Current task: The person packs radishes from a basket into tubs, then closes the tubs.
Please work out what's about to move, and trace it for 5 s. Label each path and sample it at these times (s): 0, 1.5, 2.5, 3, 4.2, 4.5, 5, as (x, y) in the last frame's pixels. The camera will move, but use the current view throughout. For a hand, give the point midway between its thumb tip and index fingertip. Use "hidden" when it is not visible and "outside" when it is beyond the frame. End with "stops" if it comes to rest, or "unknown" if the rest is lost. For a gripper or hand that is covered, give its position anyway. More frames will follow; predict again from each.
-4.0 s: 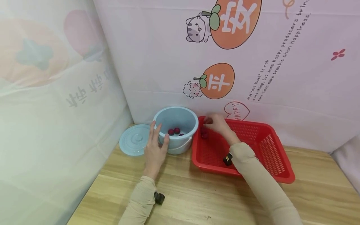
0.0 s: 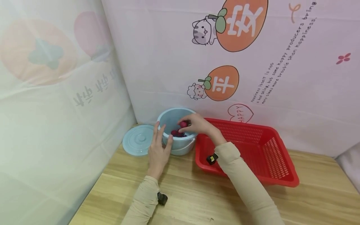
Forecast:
round light blue lid: (140, 139) (140, 139) (144, 139) (144, 142) (162, 185) (168, 181) (170, 177)
left hand: (172, 131) (172, 130) (136, 139) (135, 140) (150, 182) (158, 181) (163, 175)
right hand: (181, 129) (205, 164) (185, 173) (185, 175) (183, 183) (182, 174) (179, 166)

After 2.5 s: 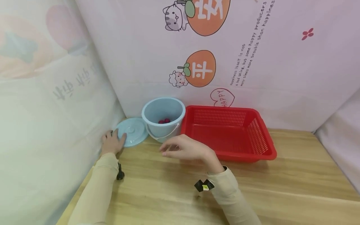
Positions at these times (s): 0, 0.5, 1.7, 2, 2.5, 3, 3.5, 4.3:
round light blue lid: (131, 131) (131, 134) (147, 170) (153, 166) (156, 163) (154, 163) (149, 168) (153, 147)
left hand: (124, 131) (123, 132) (137, 169) (144, 168) (149, 162) (144, 162) (139, 165) (141, 143)
right hand: (165, 155) (166, 157) (167, 167) (167, 160) (165, 153) (167, 148) (165, 161) (169, 139)

